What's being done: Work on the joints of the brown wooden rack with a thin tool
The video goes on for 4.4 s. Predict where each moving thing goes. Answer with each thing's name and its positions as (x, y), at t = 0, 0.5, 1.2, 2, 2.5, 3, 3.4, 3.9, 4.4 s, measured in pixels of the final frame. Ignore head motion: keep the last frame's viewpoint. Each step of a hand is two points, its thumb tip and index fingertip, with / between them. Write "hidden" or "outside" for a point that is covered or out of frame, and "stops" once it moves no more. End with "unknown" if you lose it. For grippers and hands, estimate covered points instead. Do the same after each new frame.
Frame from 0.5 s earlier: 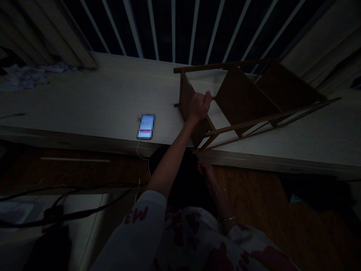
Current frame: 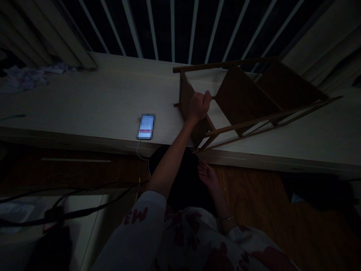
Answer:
right hand: (204, 162)/(205, 164) (203, 162)/(208, 167) (201, 162)/(202, 165) (201, 162)/(199, 167) (201, 162)/(198, 167) (201, 163)/(198, 166) (201, 163)/(198, 166) (203, 162)/(198, 167) (202, 162)/(197, 163)

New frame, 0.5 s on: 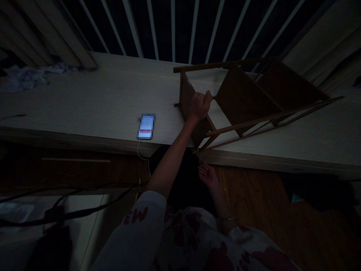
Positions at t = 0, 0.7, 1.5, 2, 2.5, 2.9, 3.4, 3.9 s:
right hand: (203, 162)/(208, 167) (201, 162)/(203, 166) (202, 162)/(199, 167) (202, 162)/(199, 167) (201, 163)/(199, 166) (201, 163)/(198, 166) (203, 162)/(198, 167) (202, 162)/(198, 163)

